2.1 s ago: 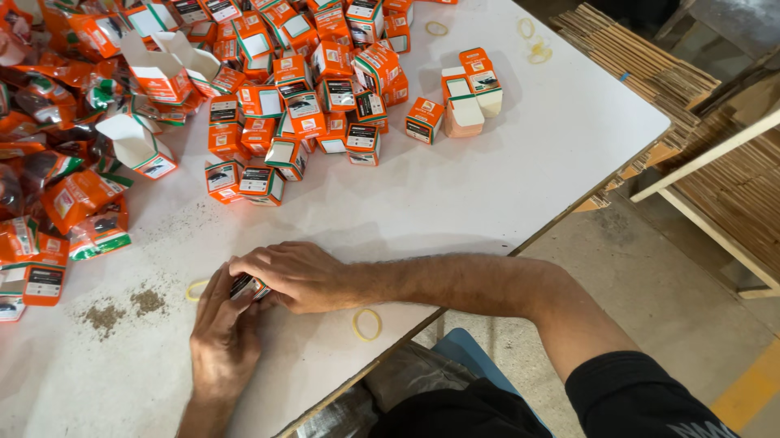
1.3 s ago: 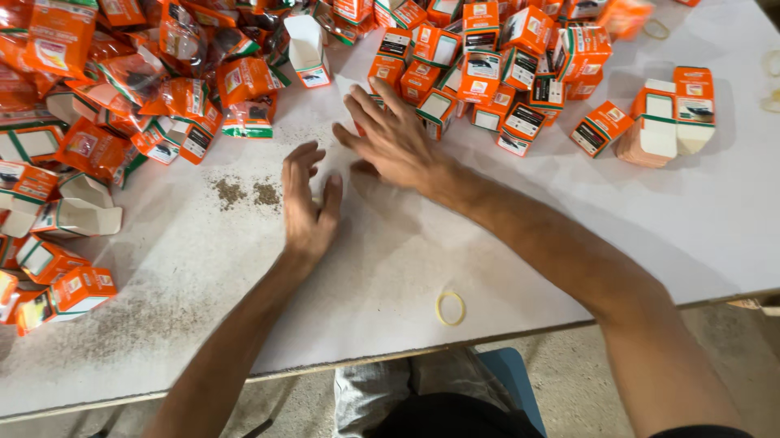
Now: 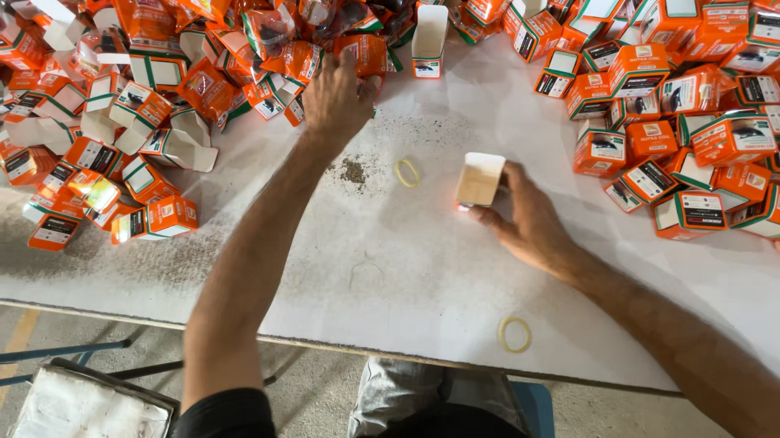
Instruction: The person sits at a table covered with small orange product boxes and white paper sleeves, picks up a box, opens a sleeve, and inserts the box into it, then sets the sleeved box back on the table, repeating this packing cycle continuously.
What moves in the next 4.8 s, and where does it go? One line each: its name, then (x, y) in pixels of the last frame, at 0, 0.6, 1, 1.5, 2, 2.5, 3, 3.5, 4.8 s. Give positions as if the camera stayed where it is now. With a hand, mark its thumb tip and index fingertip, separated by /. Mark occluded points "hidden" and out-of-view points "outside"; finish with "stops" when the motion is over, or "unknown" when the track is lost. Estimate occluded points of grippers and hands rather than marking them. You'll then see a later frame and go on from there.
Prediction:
small orange carton: (479, 183) (486, 225) (483, 207) (478, 209) (471, 213) (476, 214) (476, 226) (564, 156) hidden
orange plastic packet: (383, 124) (423, 175) (487, 220) (484, 220) (469, 211) hidden hidden hidden hidden
orange plastic packet: (363, 54) (363, 54) (363, 54) (363, 54) (363, 54) (363, 54) (363, 54) (363, 54) (493, 236)
left hand: (381, 78)/(363, 56) (431, 182)/(417, 165) (479, 238)/(488, 206) (476, 212)/(458, 177) (462, 216)/(471, 203) (471, 208)/(479, 191) (479, 239)/(486, 223) (483, 256)/(489, 216) (474, 229)/(495, 209)
right hand: (472, 210)/(495, 167) (484, 252)/(489, 212) (475, 248)/(484, 207) (473, 252)/(485, 209) (475, 246)/(480, 211) (476, 246)/(492, 215) (479, 243)/(493, 209) (563, 176)/(574, 145) (490, 227)/(511, 192)

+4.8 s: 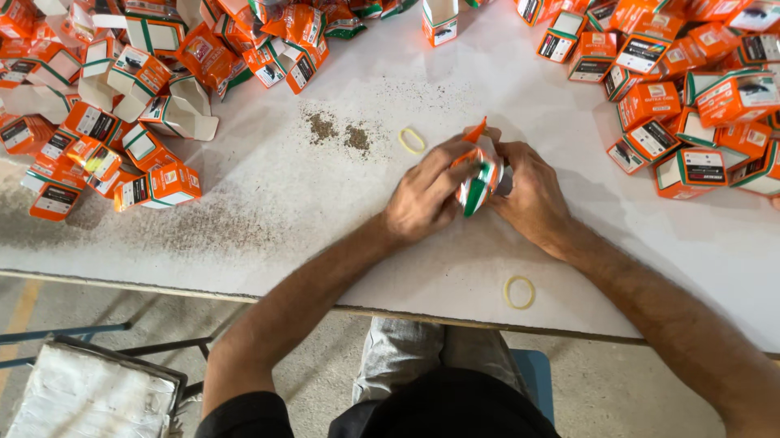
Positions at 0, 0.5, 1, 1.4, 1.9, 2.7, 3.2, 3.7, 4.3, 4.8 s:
small orange carton: (498, 174) (492, 150) (489, 159) (483, 163) (481, 164) (488, 175) (499, 179) (593, 53) hidden hidden
small orange carton: (440, 21) (440, 21) (440, 21) (440, 21) (440, 21) (440, 21) (440, 21) (440, 21) (539, 69) (514, 84)
left hand: (460, 182)/(479, 156) (489, 182)/(488, 143) (482, 160)/(476, 140) (471, 156)/(470, 146) (482, 159)/(466, 158) (479, 192)/(495, 166) (482, 195)/(496, 178) (471, 84)/(471, 43) (463, 2)/outside outside
right hand: (477, 188)/(497, 152) (474, 194)/(497, 143) (478, 194)/(492, 141) (475, 196)/(499, 145) (478, 194)/(501, 154) (486, 192)/(522, 157) (486, 193)/(500, 168) (546, 106)/(589, 56) (518, 108)/(541, 65) (508, 122)/(524, 81)

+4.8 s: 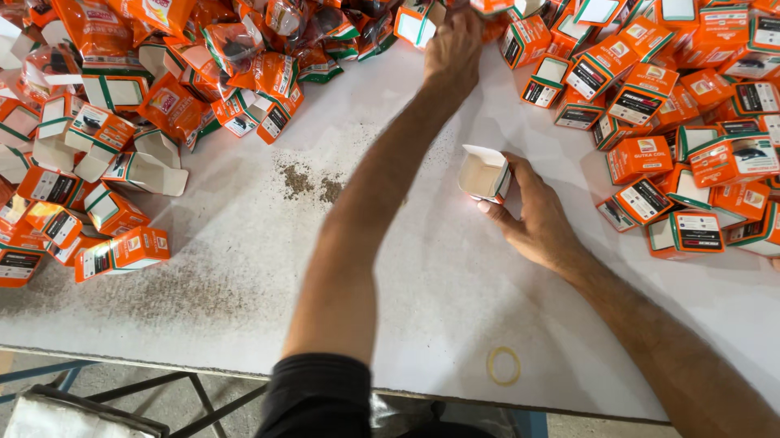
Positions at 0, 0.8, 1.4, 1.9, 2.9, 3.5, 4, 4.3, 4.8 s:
small orange carton: (485, 175) (466, 248) (450, 229) (443, 226) (445, 242) (444, 245) (580, 125) hidden hidden
orange plastic packet: hidden (442, 262) (450, 258) (437, 243) hidden hidden hidden hidden hidden
small orange carton: (418, 22) (418, 22) (418, 22) (418, 22) (418, 22) (418, 22) (353, 165) (366, 160) (389, 153)
left hand: (481, 47)/outside (435, 285)/(437, 277) (456, 264)/(455, 249) (446, 242)/(448, 221) (441, 279)/(448, 255) (427, 288)/(443, 278) (370, 210)/(350, 169) (381, 165)/(365, 116) (374, 152)/(351, 99)
right hand: (482, 204)/(498, 160) (444, 290)/(457, 252) (451, 289)/(460, 250) (443, 286)/(462, 229) (449, 281)/(473, 246) (445, 283)/(466, 247) (565, 167)/(604, 121) outside outside

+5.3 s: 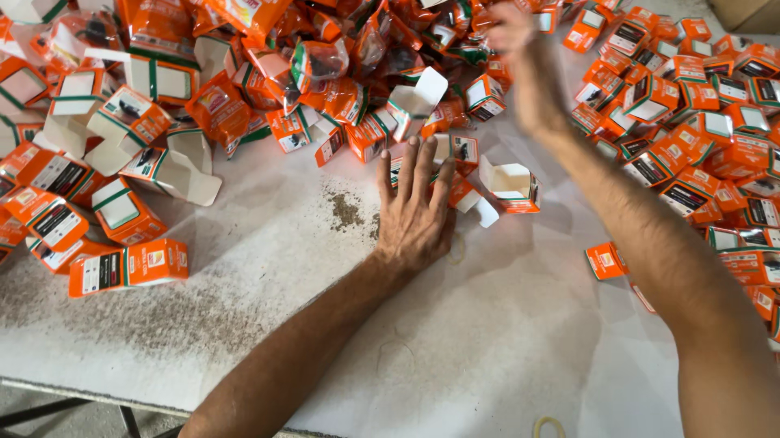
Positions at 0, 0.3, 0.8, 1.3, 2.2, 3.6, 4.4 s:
small orange carton: (469, 198) (452, 200) (432, 221) (431, 228) (396, 254) (391, 289) (391, 289)
small orange carton: (512, 186) (512, 186) (512, 186) (512, 186) (526, 273) (501, 312) (489, 323)
small orange carton: (484, 97) (474, 99) (463, 119) (545, 134) hidden hidden hidden
orange plastic packet: hidden hidden hidden hidden hidden (514, 333) (498, 322)
left hand: (450, 212)/(447, 159) (437, 207)/(427, 156) (434, 226)/(415, 180) (422, 216)/(413, 180) (383, 225)/(390, 142) (520, 352)/(528, 329) (495, 321)/(497, 304)
right hand: (511, 46)/(493, 34) (479, 71)/(476, 55) (450, 157)/(453, 133) (545, 183)/(538, 140) (511, 307)/(519, 254) (498, 364)/(516, 322) (497, 369)/(513, 334)

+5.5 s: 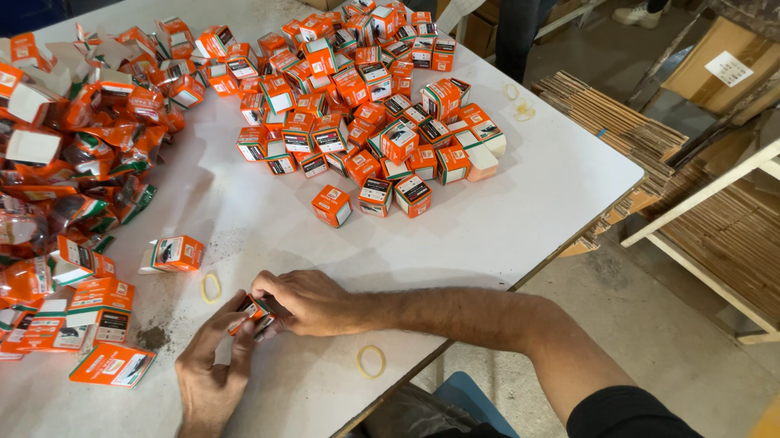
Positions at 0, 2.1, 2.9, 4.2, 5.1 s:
small orange carton: (173, 254) (268, 256) (262, 266) (251, 287) (242, 299)
orange plastic packet: hidden hidden hidden (181, 303) (244, 303)
left hand: (252, 325)/(248, 310) outside (77, 244)/(46, 243) (196, 302)/(173, 276) (235, 300)/(230, 292)
right hand: (272, 329)/(261, 293) (259, 277)/(251, 229) (261, 289)/(250, 240) (272, 294)/(248, 260) (265, 314)/(239, 278)

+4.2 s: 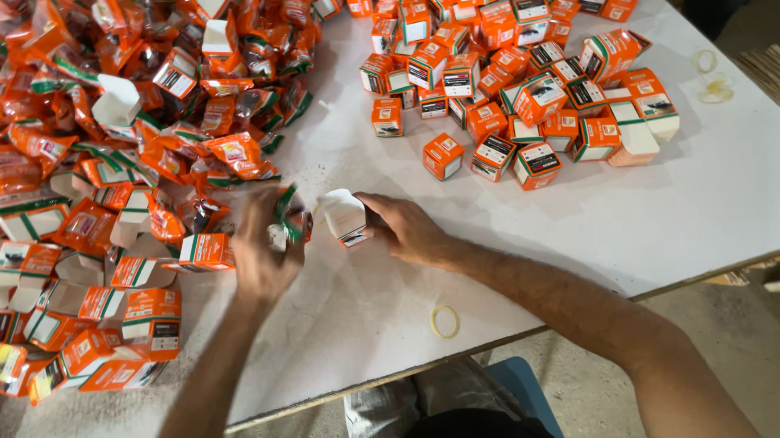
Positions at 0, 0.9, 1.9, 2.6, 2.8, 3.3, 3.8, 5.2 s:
small orange carton: (345, 219) (333, 229) (333, 233) (337, 239) (340, 237) (346, 244) (392, 101) hidden
orange plastic packet: (290, 219) (342, 234) (336, 239) hidden hidden hidden hidden hidden
left hand: (302, 222)/(288, 193) (335, 230)/(332, 220) (322, 228)/(333, 226) (342, 247)/(336, 232) (345, 249)/(338, 239) (341, 263)/(344, 246) (312, 259)/(302, 241) (329, 255)/(316, 249)
right hand: (366, 233)/(352, 194) (356, 250)/(342, 209) (357, 249)/(340, 232) (356, 250)/(345, 216) (357, 250)/(341, 223) (358, 260)/(340, 233) (379, 164)/(380, 121) (356, 253)/(344, 222)

